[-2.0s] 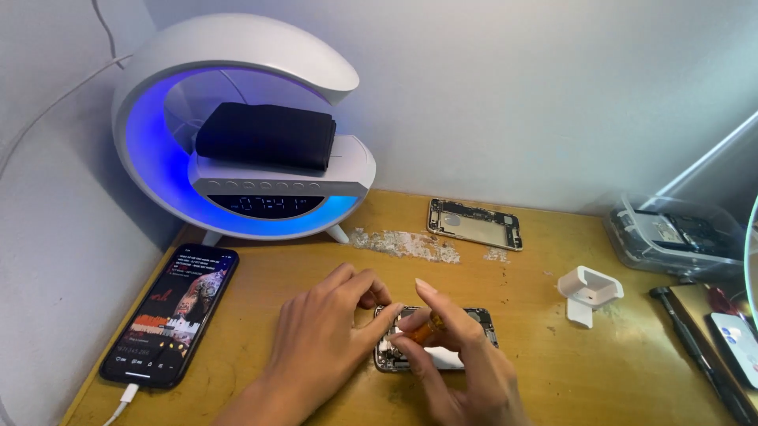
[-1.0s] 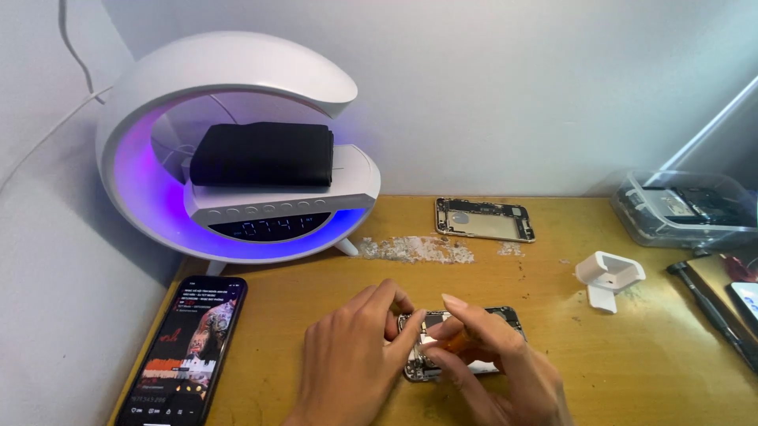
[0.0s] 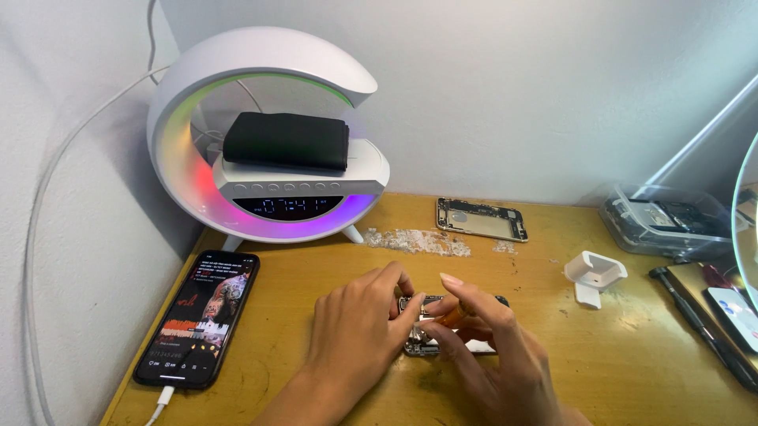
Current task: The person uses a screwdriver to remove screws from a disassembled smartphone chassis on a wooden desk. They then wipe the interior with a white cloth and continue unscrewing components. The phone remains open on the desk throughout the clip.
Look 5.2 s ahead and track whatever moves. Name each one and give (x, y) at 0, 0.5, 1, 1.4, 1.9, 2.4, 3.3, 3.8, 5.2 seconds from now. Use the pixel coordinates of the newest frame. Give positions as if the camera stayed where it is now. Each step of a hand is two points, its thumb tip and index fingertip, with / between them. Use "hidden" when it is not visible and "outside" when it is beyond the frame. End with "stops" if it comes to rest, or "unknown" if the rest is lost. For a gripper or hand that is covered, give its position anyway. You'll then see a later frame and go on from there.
small orange-handled screwdriver: (448, 315) (447, 319) (441, 318) (439, 319) (437, 322) (433, 317) (449, 305) (455, 307) (433, 328)
left hand: (422, 298)/(400, 305) (417, 302)/(401, 307) (428, 301)/(398, 306) (436, 309)/(403, 308) (420, 305)/(404, 305) (413, 305)/(416, 302) (411, 341)/(427, 297) (409, 350)/(404, 342) (417, 320)/(412, 306)
right hand: (430, 330)/(454, 284) (429, 330)/(451, 282) (429, 329)/(450, 276) (428, 336)/(446, 276) (420, 334)/(434, 292) (422, 331)/(440, 284) (437, 321)/(466, 259) (441, 319)/(470, 258) (411, 340)/(431, 298)

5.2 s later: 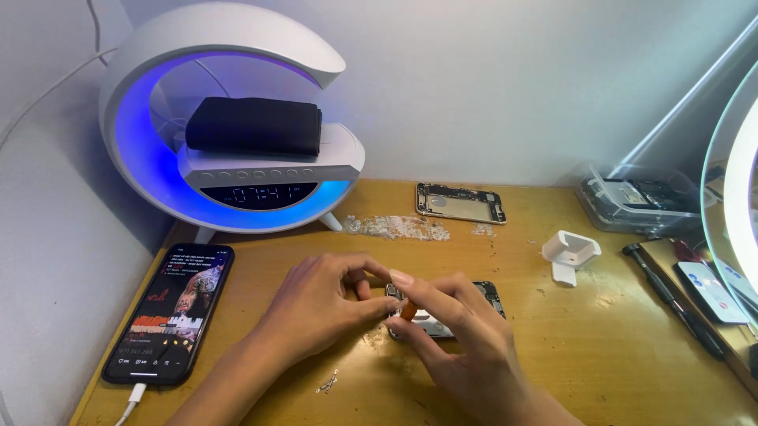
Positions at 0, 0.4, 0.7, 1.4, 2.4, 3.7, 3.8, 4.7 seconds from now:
small orange-handled screwdriver: (409, 309) (411, 305) (414, 303) (417, 296) (433, 287) (424, 291) (424, 290) (427, 285)
left hand: (396, 303)/(392, 290) (397, 303)/(392, 287) (396, 304)/(393, 288) (409, 306)/(392, 287) (392, 337)/(380, 332) (394, 301)/(390, 303) (394, 308)/(393, 307) (401, 328)/(401, 319)
right hand: (389, 322)/(405, 279) (399, 316)/(414, 272) (397, 315)/(413, 275) (403, 310)/(423, 257) (420, 296)/(435, 247) (411, 302)/(424, 252) (420, 310)/(423, 249) (413, 300)/(437, 245)

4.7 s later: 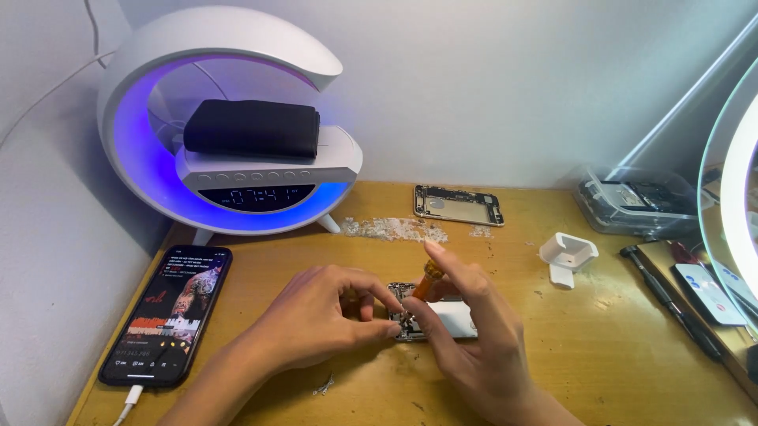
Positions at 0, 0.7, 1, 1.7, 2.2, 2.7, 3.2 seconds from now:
small orange-handled screwdriver: (424, 288) (425, 289) (425, 289) (412, 294) (413, 302) (408, 309) (416, 298)
left hand: (398, 330)/(398, 321) (387, 339)/(375, 334) (386, 339)/(374, 334) (394, 303)/(390, 297) (397, 310)/(398, 302) (389, 312)/(401, 303) (395, 312)/(399, 302)
right hand: (410, 303)/(434, 247) (410, 302)/(434, 249) (410, 302)/(433, 251) (406, 312)/(411, 261) (402, 314)/(411, 270) (391, 321)/(407, 277) (410, 312)/(415, 261)

